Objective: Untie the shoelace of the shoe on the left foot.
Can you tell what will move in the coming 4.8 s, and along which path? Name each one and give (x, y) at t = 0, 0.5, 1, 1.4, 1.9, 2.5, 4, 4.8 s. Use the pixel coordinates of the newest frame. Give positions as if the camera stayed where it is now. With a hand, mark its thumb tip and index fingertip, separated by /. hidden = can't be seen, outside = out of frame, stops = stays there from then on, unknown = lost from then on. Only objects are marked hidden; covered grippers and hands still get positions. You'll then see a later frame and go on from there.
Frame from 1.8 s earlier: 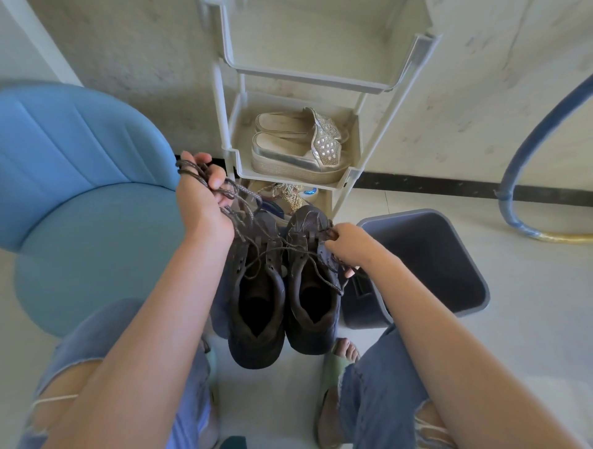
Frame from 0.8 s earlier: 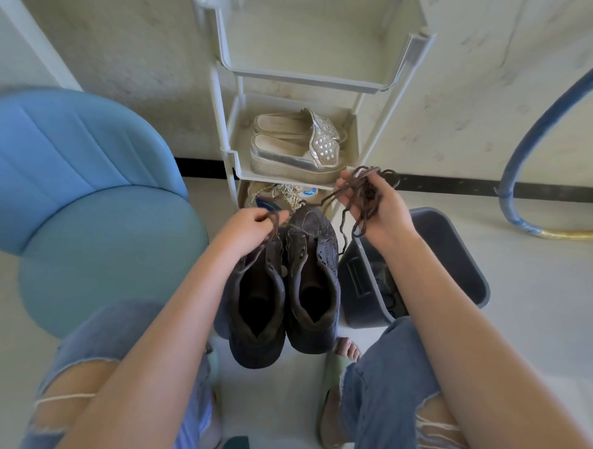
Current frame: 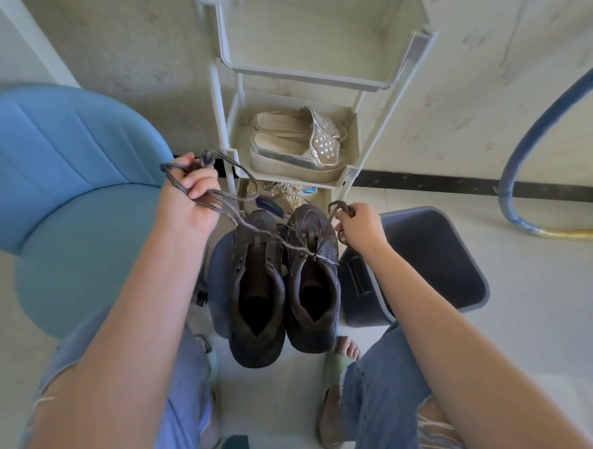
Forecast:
dark brown shoelace: (211, 183) (232, 212) (236, 251) (282, 253) (235, 199) (235, 187) (256, 298) (262, 295)
dark brown shoelace: (335, 215) (346, 192) (345, 189) (322, 216) (325, 224) (306, 245) (306, 208) (306, 208)
left hand: (196, 158)/(186, 164) (233, 204)/(235, 209) (239, 245)/(224, 245) (274, 243)/(279, 236) (231, 197)/(229, 192) (234, 183)/(233, 178) (255, 262)/(256, 264) (260, 231)/(259, 239)
right hand: (340, 212)/(339, 218) (358, 169)/(353, 168) (337, 175)/(329, 178) (320, 216)/(322, 222) (330, 227)/(335, 225) (303, 224)/(299, 184) (269, 242)/(270, 245) (279, 231)/(276, 229)

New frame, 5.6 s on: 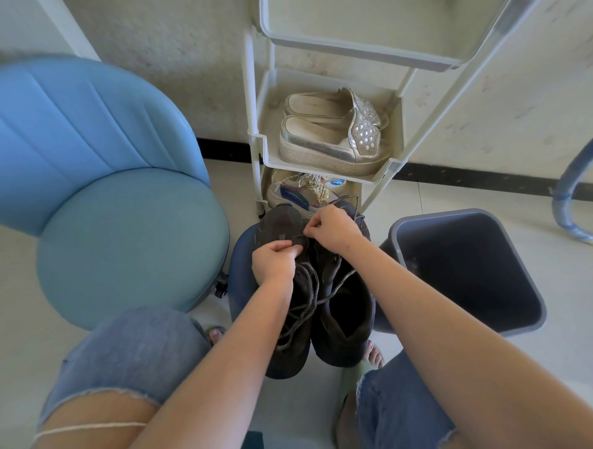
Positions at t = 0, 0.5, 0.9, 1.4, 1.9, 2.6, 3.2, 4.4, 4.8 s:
dark brown shoelace: (304, 294) (305, 295) (306, 295) (306, 296) (305, 296) (297, 306) (295, 300) (288, 296) (293, 284)
dark brown shoe: (295, 296) (296, 297) (296, 298) (297, 298) (296, 299) (294, 297) (292, 297) (285, 294) (280, 291)
left hand: (300, 246)/(293, 241) (301, 245)/(292, 240) (301, 245)/(293, 240) (300, 246)/(292, 241) (301, 246)/(291, 241) (285, 244)/(289, 243) (276, 244)/(282, 239) (260, 226)/(262, 229) (231, 201)/(235, 195)
right hand: (307, 229)/(306, 233) (304, 226)/(306, 234) (303, 226)/(305, 234) (301, 228)/(306, 234) (300, 230)/(303, 236) (300, 232)/(299, 240) (281, 249)/(283, 237) (296, 254)/(288, 238) (300, 249)/(287, 227)

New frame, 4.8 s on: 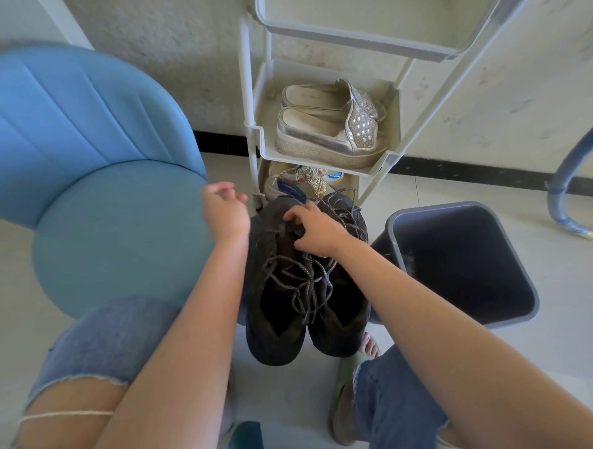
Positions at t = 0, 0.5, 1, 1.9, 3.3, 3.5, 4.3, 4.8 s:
dark brown shoelace: (290, 276) (292, 272) (298, 257) (307, 258) stops
left hand: (228, 193)/(232, 187) (252, 205)/(248, 211) (245, 184)/(256, 188) (264, 199)/(270, 194) (278, 225)/(279, 227) (273, 224)/(276, 226) stops
right hand: (298, 241)/(284, 219) (297, 243)/(285, 223) (295, 243)/(286, 219) (269, 225)/(256, 194) (289, 222)/(281, 225) (300, 222)/(291, 226) (291, 224)/(291, 227) (287, 229)/(291, 223)

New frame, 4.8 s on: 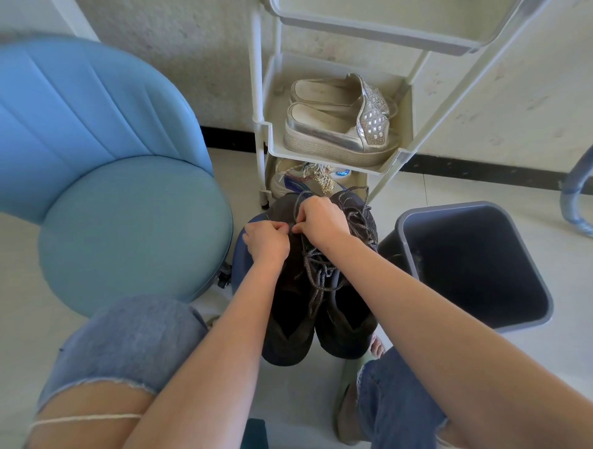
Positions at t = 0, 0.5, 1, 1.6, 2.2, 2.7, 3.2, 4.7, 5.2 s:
dark brown shoelace: (315, 259) (316, 260) (309, 257) (286, 217) (250, 218) (235, 229) (277, 205) (277, 230) (274, 233)
left hand: (281, 223)/(284, 225) (290, 240)/(271, 216) (277, 232)/(271, 218) (285, 225)/(279, 216) (192, 187)/(209, 186) (165, 202)/(183, 197) (277, 181)/(286, 192) (267, 230)/(270, 227) (258, 230)/(267, 226)
right hand: (295, 228)/(299, 222) (303, 226)/(298, 229) (293, 225)/(288, 220) (264, 147)/(262, 149) (285, 250)/(290, 199) (300, 234)/(294, 203) (263, 166)/(252, 185) (282, 227)/(276, 229) (282, 234)/(280, 231)

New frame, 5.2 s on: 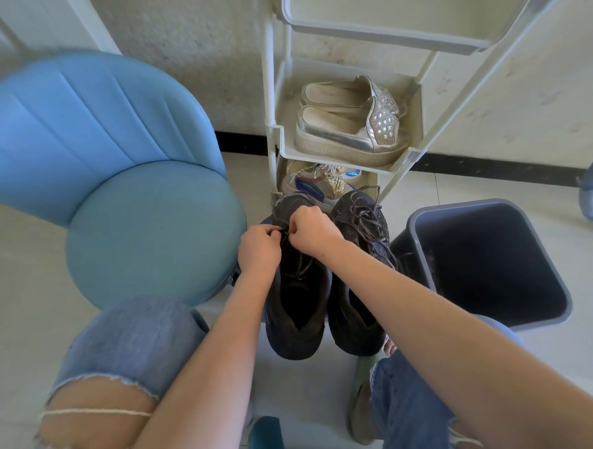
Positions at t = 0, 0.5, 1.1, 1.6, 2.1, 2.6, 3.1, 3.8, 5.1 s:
dark brown shoelace: (286, 232) (287, 232) (288, 232) (291, 235) (293, 234) (290, 225) (295, 227) (261, 210) (286, 229)
left hand: (271, 230)/(280, 227) (274, 232)/(282, 224) (276, 230)/(285, 220) (274, 230)/(284, 220) (285, 228)/(289, 222) (280, 218)/(280, 223) (212, 153)/(218, 155) (227, 199)/(238, 197) (277, 223)/(265, 225)
right hand: (295, 234)/(292, 231) (295, 231)/(296, 228) (298, 232)/(294, 233) (293, 235)/(293, 238) (299, 233)/(297, 234) (299, 225)/(290, 217) (309, 199)/(305, 186) (309, 231)/(315, 221) (298, 241)/(292, 212)

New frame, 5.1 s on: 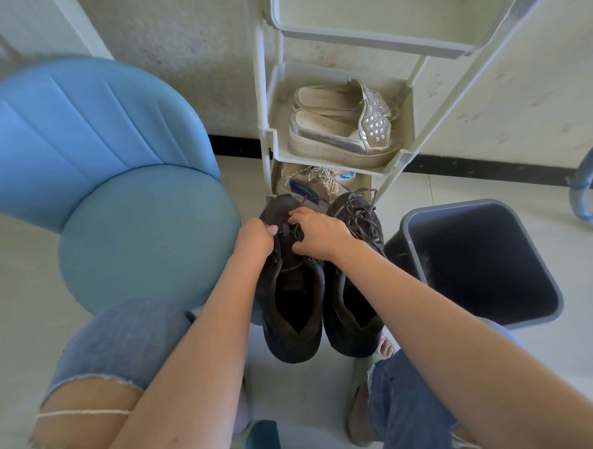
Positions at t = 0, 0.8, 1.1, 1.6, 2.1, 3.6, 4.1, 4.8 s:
dark brown shoelace: (281, 231) (265, 225) (258, 219) (264, 207) (282, 149) (281, 123) (296, 89) (305, 90)
left hand: (271, 226)/(260, 228) (239, 218)/(242, 229) (220, 211)/(225, 218) (239, 176)/(255, 181) (281, 101)/(296, 106) (288, 138)/(297, 150) (283, 145)/(293, 137) (272, 122)/(288, 129)
right hand: (293, 243)/(287, 215) (303, 234)/(290, 212) (304, 234)/(297, 209) (321, 176)/(306, 170) (328, 132)/(317, 121) (326, 130)/(306, 120) (338, 81)/(323, 96) (334, 101)/(320, 103)

